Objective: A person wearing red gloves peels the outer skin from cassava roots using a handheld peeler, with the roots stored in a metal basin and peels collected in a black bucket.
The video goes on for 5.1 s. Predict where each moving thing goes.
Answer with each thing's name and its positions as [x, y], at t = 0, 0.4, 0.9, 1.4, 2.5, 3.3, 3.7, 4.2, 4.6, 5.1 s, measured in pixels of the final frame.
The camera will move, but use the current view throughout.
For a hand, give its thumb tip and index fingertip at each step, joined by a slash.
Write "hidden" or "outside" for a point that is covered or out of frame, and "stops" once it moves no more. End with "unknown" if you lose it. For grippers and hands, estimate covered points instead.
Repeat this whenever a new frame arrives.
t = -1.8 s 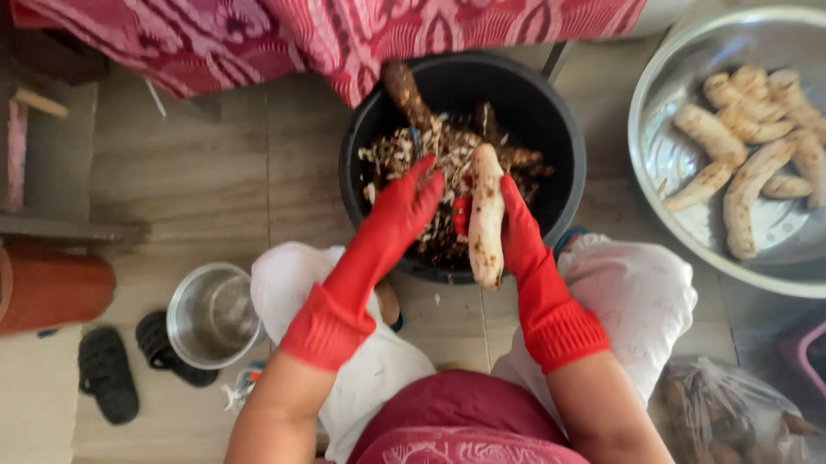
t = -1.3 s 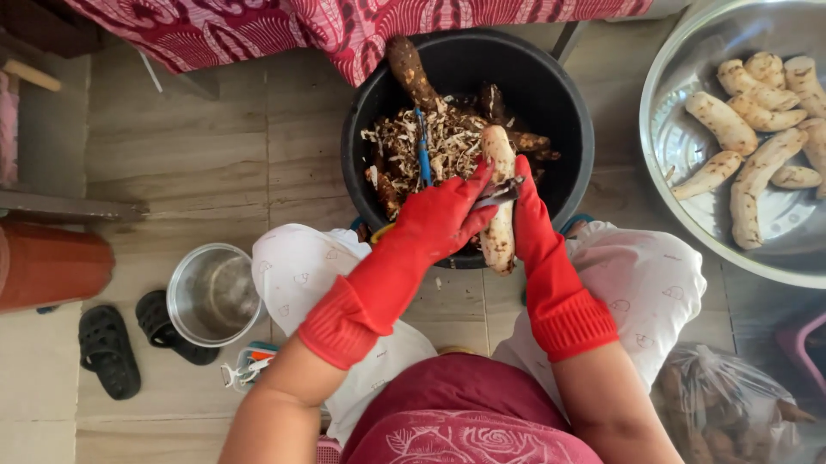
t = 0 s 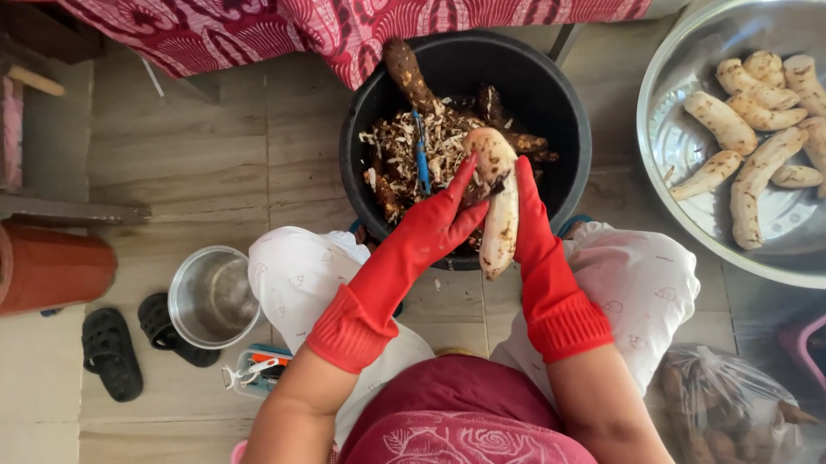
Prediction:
curved peeled cassava root: [499, 204] [498, 204] [496, 211] [501, 206] [506, 205] [501, 207] [508, 182] [498, 188] [518, 166] [512, 177]
yellow-handled knife: [485, 191] [481, 176] [493, 175] [471, 161] [468, 165] [459, 151] [490, 222] [468, 174] [488, 236] [499, 213]
left hand: [483, 209]/[477, 155] [488, 197]/[481, 144] [495, 196]/[491, 147] [478, 169]/[478, 134] [468, 173]/[453, 136] [475, 159]/[471, 139] [490, 245]/[491, 183] [475, 183]/[470, 154] [488, 251]/[490, 186] [504, 232]/[507, 178]
right hand: [524, 159]/[490, 167] [526, 156]/[471, 201] [507, 171]/[491, 161] [529, 167]/[482, 197] [533, 168]/[481, 189] [533, 170]/[482, 200] [533, 137]/[496, 149] [531, 144]/[499, 154] [554, 143]/[502, 139] [522, 153]/[494, 155]

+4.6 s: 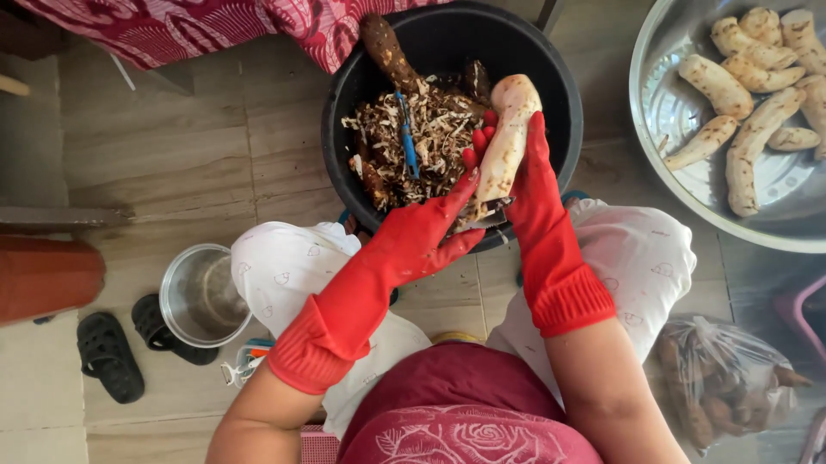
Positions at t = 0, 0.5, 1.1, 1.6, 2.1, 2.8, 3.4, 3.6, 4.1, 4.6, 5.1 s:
curved peeled cassava root: [506, 144] [501, 156] [500, 148] [510, 128] [516, 118] [516, 126] [600, 151] [664, 165] [682, 164] [689, 157] [689, 157]
yellow-handled knife: [478, 220] [488, 195] [478, 223] [467, 226] [465, 221] [467, 219] [430, 186] [428, 182] [403, 187] [416, 188] [421, 180]
long brown cassava root: [401, 75] [401, 75] [401, 75] [401, 75] [401, 75] [401, 75] [401, 75] [401, 75] [401, 75] [401, 75] [432, 87]
left hand: [478, 236]/[477, 168] [494, 215]/[495, 158] [481, 238]/[482, 181] [471, 241]/[473, 184] [469, 237]/[478, 189] [473, 236]/[478, 195] [437, 182]/[435, 161] [434, 186]/[430, 174] [419, 179]/[402, 170] [423, 192]/[415, 180] [432, 186]/[424, 168]
right hand: [542, 119]/[488, 117] [510, 131]/[481, 135] [515, 130]/[494, 142] [512, 125]/[532, 121] [505, 121]/[538, 120] [496, 125]/[532, 115] [599, 134]/[593, 144] [665, 140]/[661, 148] [630, 117]/[632, 114] [494, 134]/[506, 117] [494, 148]/[512, 130]

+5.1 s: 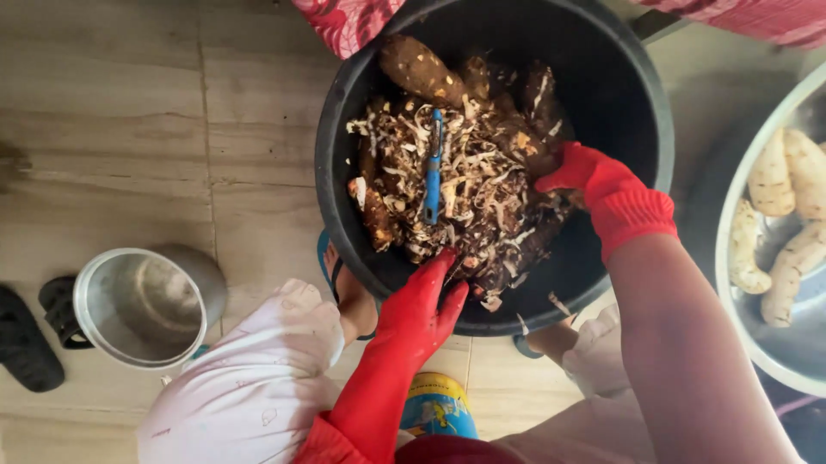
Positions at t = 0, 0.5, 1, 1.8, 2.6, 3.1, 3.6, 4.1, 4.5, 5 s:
yellow-handled knife: [448, 273] [467, 282] [444, 243] [425, 220] [426, 207] [433, 196] [440, 191] [447, 186] [446, 189] [436, 194]
long brown cassava root: [484, 119] [505, 186] [456, 389] [449, 322] [479, 253] [486, 249] [493, 252] [497, 258] [497, 254] [490, 238]
left hand: [462, 290]/[454, 253] [475, 289]/[471, 249] [446, 258]/[441, 236] [427, 237]/[417, 220] [437, 228]/[425, 209] [444, 214]/[427, 196] [446, 211]/[431, 184] [441, 209]/[430, 185] [437, 208]/[432, 191] [430, 212]/[426, 211]
right hand: [531, 189]/[556, 163] [522, 253]/[559, 210] [510, 360]/[541, 313] [595, 296]/[561, 275] [581, 243]/[592, 232] [580, 242]/[591, 232] [583, 243]/[595, 234] [582, 241]/[596, 231] [581, 241]/[596, 229] [586, 234]/[592, 228]

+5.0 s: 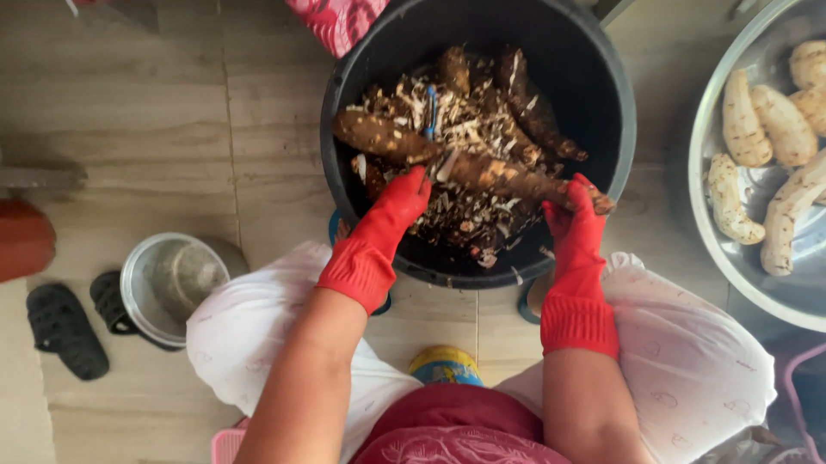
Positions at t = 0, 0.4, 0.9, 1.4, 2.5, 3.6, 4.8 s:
yellow-handled knife: [434, 165] [428, 168] [435, 146] [611, 264] [599, 145] [512, 91] [441, 226]
long brown cassava root: [472, 169] [472, 173] [602, 191] [567, 245] [551, 201] [568, 194] [633, 109]
left hand: [429, 181]/[426, 183] [426, 184]/[418, 181] [431, 168]/[423, 156] [573, 238]/[642, 168] [588, 187]/[627, 100] [522, 120]/[517, 13] [544, 169]/[515, 142]
right hand: [569, 183]/[576, 181] [577, 186]/[580, 194] [684, 187]/[687, 187] [518, 224]/[559, 178] [525, 176]/[543, 143] [554, 188]/[592, 147] [685, 80]/[685, 41]

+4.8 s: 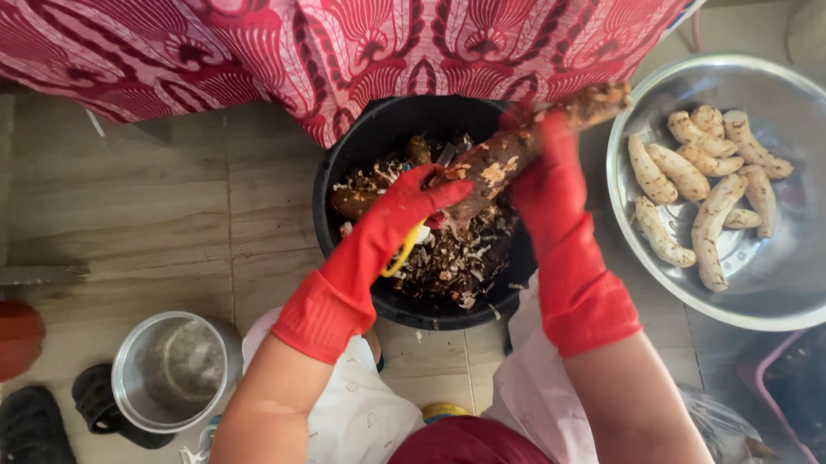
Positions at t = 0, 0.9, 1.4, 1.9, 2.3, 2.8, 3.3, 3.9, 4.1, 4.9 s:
yellow-handled knife: [408, 242] [430, 306] [429, 297] stops
blue peeler: [404, 183] [404, 183] [413, 168] [416, 176] [441, 190] [444, 252] [470, 264] [535, 260] [530, 270] [562, 304]
long brown cassava root: [523, 144] [532, 180] [544, 178] [521, 189] [498, 221] [501, 279] [525, 298] [589, 232] [608, 237] [631, 230]
left hand: [474, 189]/[455, 179] [437, 268]/[429, 269] [402, 192]/[398, 195] [418, 182]/[406, 182] [443, 191]/[433, 179] [456, 231]/[456, 212] [469, 214]/[470, 185] [515, 240]/[511, 218] [508, 252]/[502, 219] [482, 250]/[497, 237]
right hand: [545, 122]/[542, 102] [532, 173]/[503, 184] [528, 193]/[534, 185] [494, 204]/[503, 189] [476, 230]/[482, 209] [489, 293]/[493, 254] [515, 315]/[504, 266] [598, 260]/[562, 195] [624, 263]/[564, 208] [670, 249]/[619, 190]

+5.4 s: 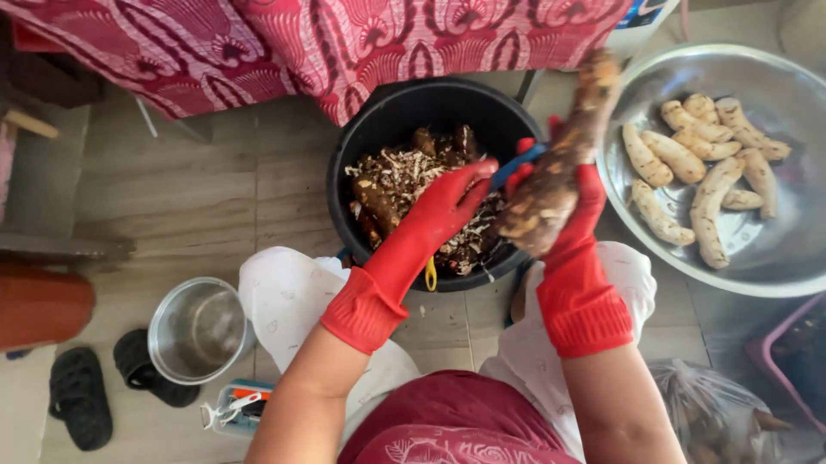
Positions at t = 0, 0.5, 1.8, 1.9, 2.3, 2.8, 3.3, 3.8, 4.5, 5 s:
blue peeler: [514, 166] [481, 200] [441, 177] [428, 174] [448, 183] [468, 214] [420, 143] [465, 211] [440, 170] [445, 188]
long brown cassava root: [570, 155] [477, 205] [478, 230] [478, 232] [484, 230] [485, 227] [468, 218] [477, 219] [478, 231] [478, 230]
left hand: [485, 186]/[489, 162] [455, 205]/[454, 197] [434, 198]/[433, 197] [420, 185]/[420, 190] [447, 205]/[444, 203] [452, 226]/[449, 219] [447, 151]/[442, 160] [450, 222]/[446, 211] [430, 191]/[424, 194] [439, 212]/[436, 210]
right hand: [595, 168]/[551, 131] [468, 217]/[480, 183] [494, 226]/[463, 237] [497, 229]/[465, 238] [503, 223]/[466, 236] [507, 218]/[471, 227] [487, 217]/[456, 220] [481, 216]/[463, 227] [494, 225]/[464, 238] [497, 222]/[464, 231]

